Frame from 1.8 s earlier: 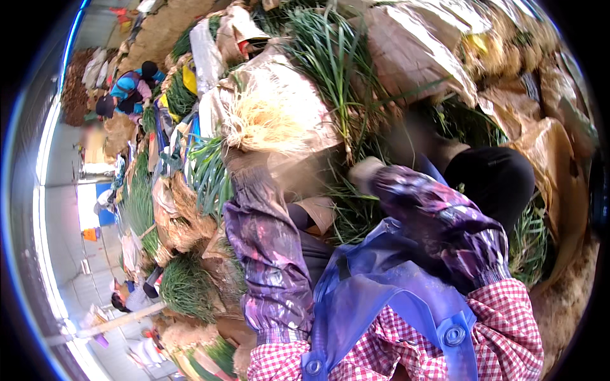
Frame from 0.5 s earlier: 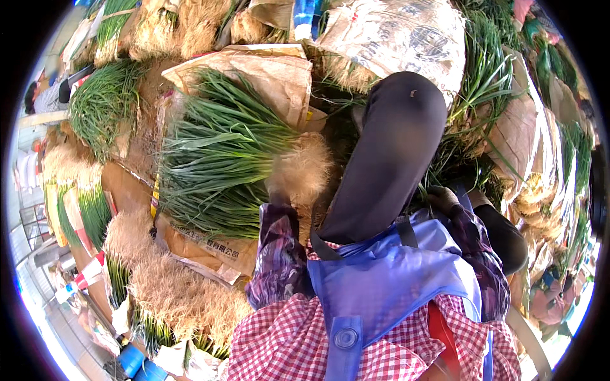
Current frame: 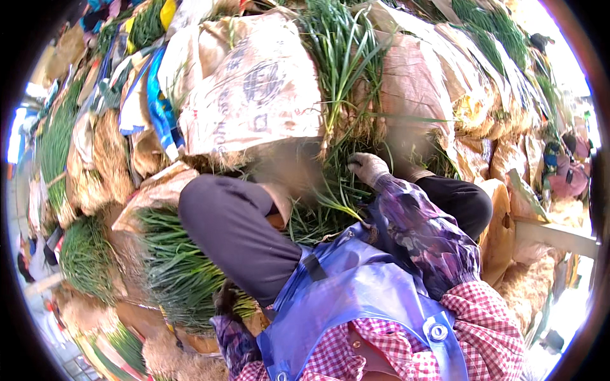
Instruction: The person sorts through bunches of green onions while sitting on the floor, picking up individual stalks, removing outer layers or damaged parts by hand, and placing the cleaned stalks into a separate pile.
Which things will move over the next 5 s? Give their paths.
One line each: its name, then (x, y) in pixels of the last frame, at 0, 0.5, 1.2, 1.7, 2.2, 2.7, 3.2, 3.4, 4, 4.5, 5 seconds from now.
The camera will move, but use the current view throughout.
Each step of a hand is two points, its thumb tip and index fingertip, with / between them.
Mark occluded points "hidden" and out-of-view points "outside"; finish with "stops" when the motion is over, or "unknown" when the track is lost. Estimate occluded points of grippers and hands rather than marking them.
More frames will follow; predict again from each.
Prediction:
bunch of peeled green onions: (333, 110) (334, 102) (337, 122) (284, 89) (311, 95) (336, 116) (303, 105) (317, 97) (318, 114) (336, 131) (327, 130)
left hand: (223, 279)/(226, 283) (284, 161)/(273, 154) (322, 179)/(328, 179) (298, 152)/(301, 146) (318, 161)/(311, 158) (320, 161)/(327, 161) (306, 178)/(311, 174) (322, 161)/(325, 154) (334, 145)/(336, 145) (323, 167)/(330, 181) (315, 177)/(321, 184)
right hand: (350, 167)/(352, 161) (315, 163)/(312, 161) (351, 167)/(358, 154) (335, 133)/(340, 132) (309, 127)/(318, 126) (328, 121)/(324, 124) (353, 109)/(352, 114) (371, 199)/(364, 200) (350, 157)/(349, 148) (355, 151)/(352, 149) (359, 137)/(358, 144)

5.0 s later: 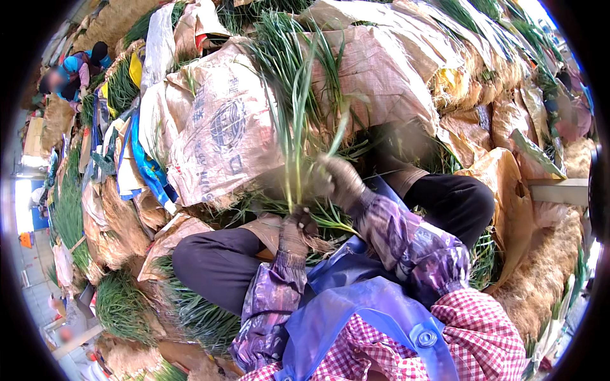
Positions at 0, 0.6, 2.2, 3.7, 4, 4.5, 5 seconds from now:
bunch of peeled green onions: (295, 157) (258, 161) (271, 177) (291, 160) (282, 162) (303, 161) (276, 169)
left hand: (296, 204)/(304, 210) (295, 184)/(303, 176) (284, 201)/(292, 204) (309, 203)/(313, 212) (305, 202)/(315, 205) (322, 199)/(329, 202) (304, 209)/(310, 206)
right hand: (327, 155)/(329, 163) (342, 128)/(350, 126) (367, 204)/(370, 201) (332, 143)/(328, 153) (343, 132)/(342, 140) (318, 161)/(323, 162) (332, 183)/(339, 180)

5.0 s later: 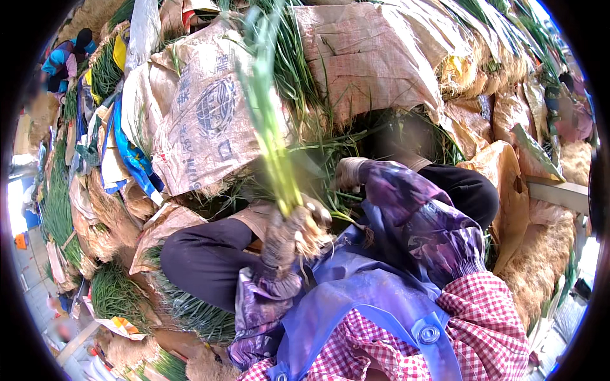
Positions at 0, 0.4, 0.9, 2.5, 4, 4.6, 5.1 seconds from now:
bunch of peeled green onions: (275, 157) (245, 142) (245, 137) (307, 144) (284, 124) (302, 134) (308, 139)
loose bunch of unpeeled green onions: (291, 62) (294, 42) (350, 37) stops
left hand: (307, 204)/(312, 200) (286, 175)/(287, 171) (283, 169)/(286, 158) (324, 188)/(337, 189) (315, 152)/(320, 149) (326, 166)/(332, 161) (324, 189)/(340, 181)
right hand: (333, 168)/(341, 165) (303, 112)/(316, 99) (405, 62)/(404, 52) (343, 134)/(343, 138) (348, 153)/(350, 147) (358, 119)/(356, 123) (336, 127)/(333, 137)

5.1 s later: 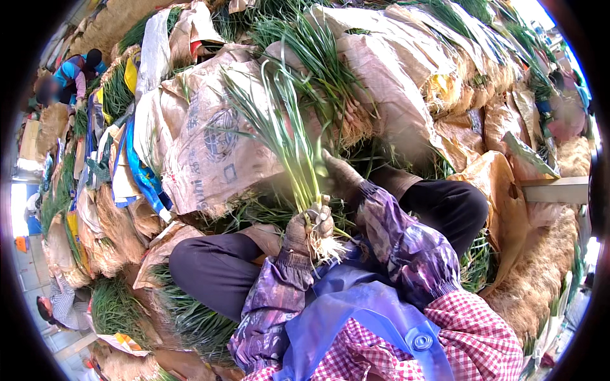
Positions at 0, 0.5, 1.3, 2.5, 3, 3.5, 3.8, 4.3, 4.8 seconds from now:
bunch of peeled green onions: (297, 162) (264, 167) (249, 162) (265, 168) (267, 171) (276, 174) (277, 172) (258, 174) (283, 174)
left hand: (314, 205)/(327, 198) (280, 198)/(287, 193) (274, 192)/(281, 189) (298, 208)/(295, 202) (289, 204)/(294, 203) (297, 207)/(303, 209) (289, 212)/(303, 203) (286, 207)/(286, 205) (302, 216)/(307, 207)
right hand: (322, 150)/(320, 160) (322, 182)/(321, 181) (330, 154)/(337, 146) (340, 209)/(345, 205) (312, 154)/(310, 161) (328, 158)/(326, 163) (302, 165)/(304, 171) (299, 183)/(300, 187) (311, 167)/(305, 177)

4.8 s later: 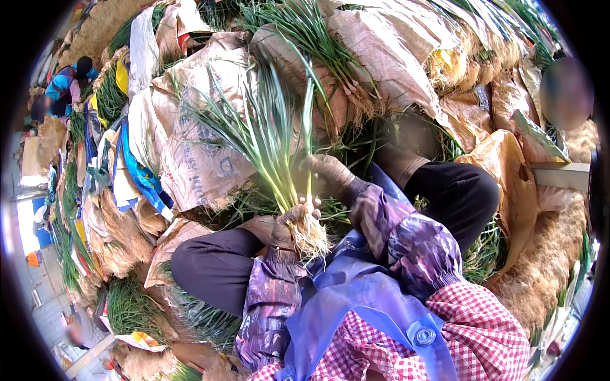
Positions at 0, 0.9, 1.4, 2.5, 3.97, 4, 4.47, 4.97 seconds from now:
bunch of peeled green onions: (276, 167) (266, 174) (289, 165) (204, 183) (265, 146) (267, 146) (269, 155) (249, 164)
left hand: (299, 210)/(305, 199) (296, 227)/(303, 223) (315, 204)/(325, 203) (237, 242)/(227, 175) (314, 171)/(315, 167) (313, 171)/(315, 168) (307, 190)/(315, 185) (286, 197)/(295, 187)
right hand: (306, 157)/(301, 167) (313, 155)/(312, 160) (312, 169)/(312, 165) (334, 127)/(338, 125) (331, 159)/(331, 152) (334, 154)/(332, 146) (330, 145)/(331, 148) (340, 153)/(342, 153)

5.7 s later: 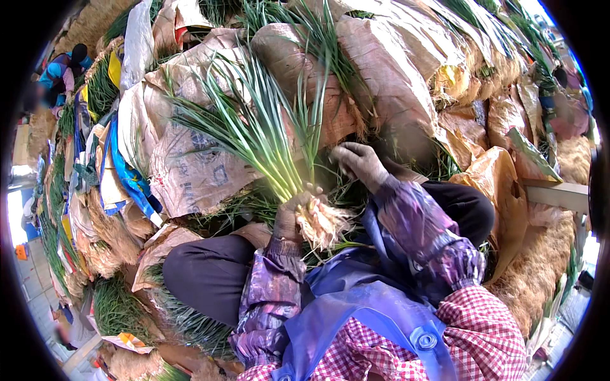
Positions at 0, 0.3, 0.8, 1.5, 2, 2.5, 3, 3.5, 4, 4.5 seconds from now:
bunch of peeled green onions: (276, 160) (276, 171) (274, 163) (269, 163) (279, 168) (261, 160) (274, 164) (281, 171) (263, 174) (244, 164)
left hand: (305, 195)/(309, 185) (305, 207)/(308, 198) (305, 205)/(304, 197) (301, 199)/(312, 195) (297, 204)/(302, 194) (293, 204)/(301, 195) (300, 196)/(303, 188) (297, 218)/(304, 207) (290, 219)/(298, 210) (284, 220)/(284, 191)
right hand: (329, 162)/(326, 166) (319, 153)/(316, 159) (313, 170)/(316, 168) (343, 117)/(349, 115) (309, 182)/(303, 173) (354, 124)/(364, 119) (318, 174)/(320, 173) (306, 155)/(298, 162) (342, 178)/(346, 177) (319, 193)/(311, 182)

